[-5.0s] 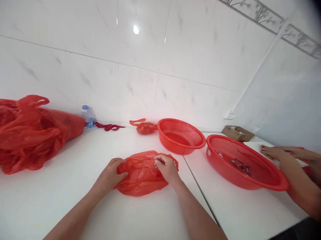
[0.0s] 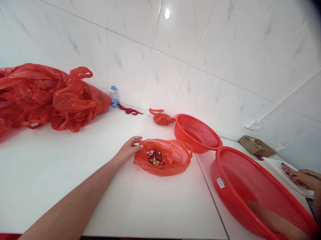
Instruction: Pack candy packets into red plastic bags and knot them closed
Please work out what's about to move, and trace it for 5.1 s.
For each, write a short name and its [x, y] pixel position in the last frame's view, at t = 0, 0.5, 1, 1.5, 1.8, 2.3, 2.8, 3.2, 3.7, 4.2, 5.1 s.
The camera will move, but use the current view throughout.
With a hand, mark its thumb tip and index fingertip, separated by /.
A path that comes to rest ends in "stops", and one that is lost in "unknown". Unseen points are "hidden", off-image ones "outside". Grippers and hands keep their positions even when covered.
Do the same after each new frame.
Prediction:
red plastic basket with white sticker: [258, 193] [258, 193] [258, 193] [258, 193] [258, 193] [258, 193] [258, 193] [267, 187] [246, 151] [244, 147] [244, 147]
red plastic basket: [198, 133] [198, 133] [198, 133] [198, 133] [198, 133] [198, 133] [198, 133] [198, 133] [198, 133] [197, 133] [231, 164]

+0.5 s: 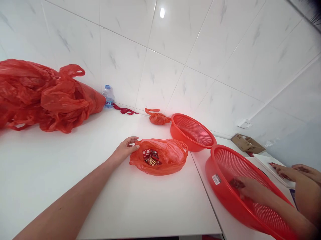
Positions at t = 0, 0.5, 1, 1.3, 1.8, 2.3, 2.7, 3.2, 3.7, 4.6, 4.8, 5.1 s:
red plastic basket with white sticker: [248, 190] [248, 190] [248, 190] [248, 190] [248, 190] [248, 190] [257, 181] [238, 148] [236, 144] stops
red plastic basket: [193, 133] [193, 133] [193, 133] [193, 133] [193, 133] [193, 133] [193, 133] [193, 133] [192, 133] [224, 162] [233, 170] [248, 184]
left hand: [139, 146]/[139, 139] [139, 146]/[139, 139] [139, 146]/[139, 140] [139, 145]/[138, 139] [139, 145]/[137, 139] [139, 144]/[137, 138] [140, 146]/[139, 139] [140, 146]/[139, 140] [141, 146]/[140, 140] [138, 146]/[138, 139] [137, 146]/[134, 139] [137, 150]/[129, 143]

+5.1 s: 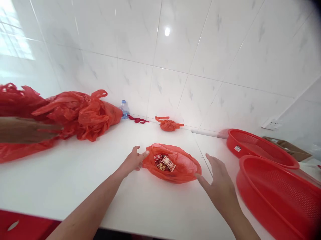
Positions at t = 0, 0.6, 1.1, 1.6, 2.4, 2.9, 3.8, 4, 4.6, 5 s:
red plastic bag: [172, 164] [181, 149] [180, 147] [164, 155] [172, 149] [168, 156] [165, 155] [168, 154] [165, 156] [166, 158]
handful of red and brown candy packets: [160, 162] hidden hidden [160, 153] hidden hidden hidden hidden hidden hidden
left hand: [148, 153]/[142, 148] [160, 117]/[157, 107] [163, 118]/[159, 105] [142, 158]/[138, 141] [163, 139]/[163, 137] [152, 141]/[157, 146] [153, 142]/[154, 144] [158, 142]/[157, 142] [159, 143]/[159, 143] [157, 139]/[160, 141]
right hand: [199, 173]/[205, 156] [218, 143]/[215, 143] [217, 139]/[211, 135] [186, 170]/[191, 145] [193, 148]/[190, 143] [188, 145]/[187, 143] [178, 143]/[171, 144] [177, 142]/[171, 142] [171, 142]/[168, 144] [179, 142]/[179, 151]

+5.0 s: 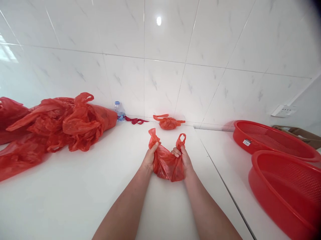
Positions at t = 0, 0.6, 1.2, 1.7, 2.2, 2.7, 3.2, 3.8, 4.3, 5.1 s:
red plastic bag: [168, 163] [168, 166] [171, 165] [169, 162] [170, 160] [168, 161] [170, 161] [169, 160] [171, 159] [169, 152]
left hand: [156, 142]/[159, 144] [164, 146]/[162, 148] [174, 154]/[167, 137] [163, 143]/[162, 145] [161, 142]/[164, 143] [160, 142]/[163, 141] [171, 148]/[175, 147] [166, 146]/[170, 146] [166, 145]/[169, 144] [149, 139]/[153, 143]
right hand: [181, 143]/[181, 154] [167, 149]/[164, 142] [169, 145]/[168, 146] [178, 140]/[172, 146] [175, 143]/[173, 144] [170, 152]/[169, 148] [174, 142]/[176, 150] [172, 144]/[171, 145] [179, 139]/[172, 141] [193, 144]/[192, 140]

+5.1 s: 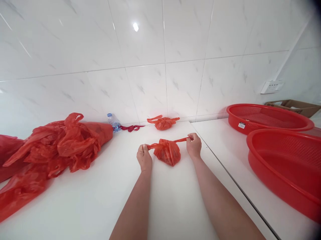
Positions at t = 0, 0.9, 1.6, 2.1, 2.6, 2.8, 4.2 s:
red plastic bag: [168, 152] [164, 158] [68, 198] [67, 194] stops
red plastic bag: [22, 193] [22, 193] [22, 193] outside outside outside [152, 150]
left hand: [145, 145]/[150, 147] [166, 157]/[163, 148] [84, 187]/[72, 176] unknown
right hand: [189, 139]/[188, 136] [170, 152]/[166, 148] [168, 151]/[168, 149] [168, 151]/[168, 150] [168, 151]/[168, 150] [167, 151]/[166, 150] [156, 164]/[157, 150]

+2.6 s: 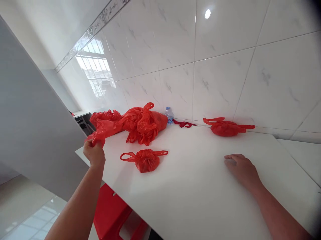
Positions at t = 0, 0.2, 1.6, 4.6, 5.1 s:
red plastic bag: [104, 130] [114, 126] [203, 152] [219, 178] [215, 166]
left hand: [101, 140]/[99, 140] [127, 139]/[124, 135] [200, 149]/[200, 143] [246, 217]/[253, 222] [202, 160]/[213, 149]
right hand: [227, 161]/[225, 159] [226, 161]/[223, 159] [210, 169]/[214, 155] [228, 176]/[229, 177] [241, 161]/[233, 157]

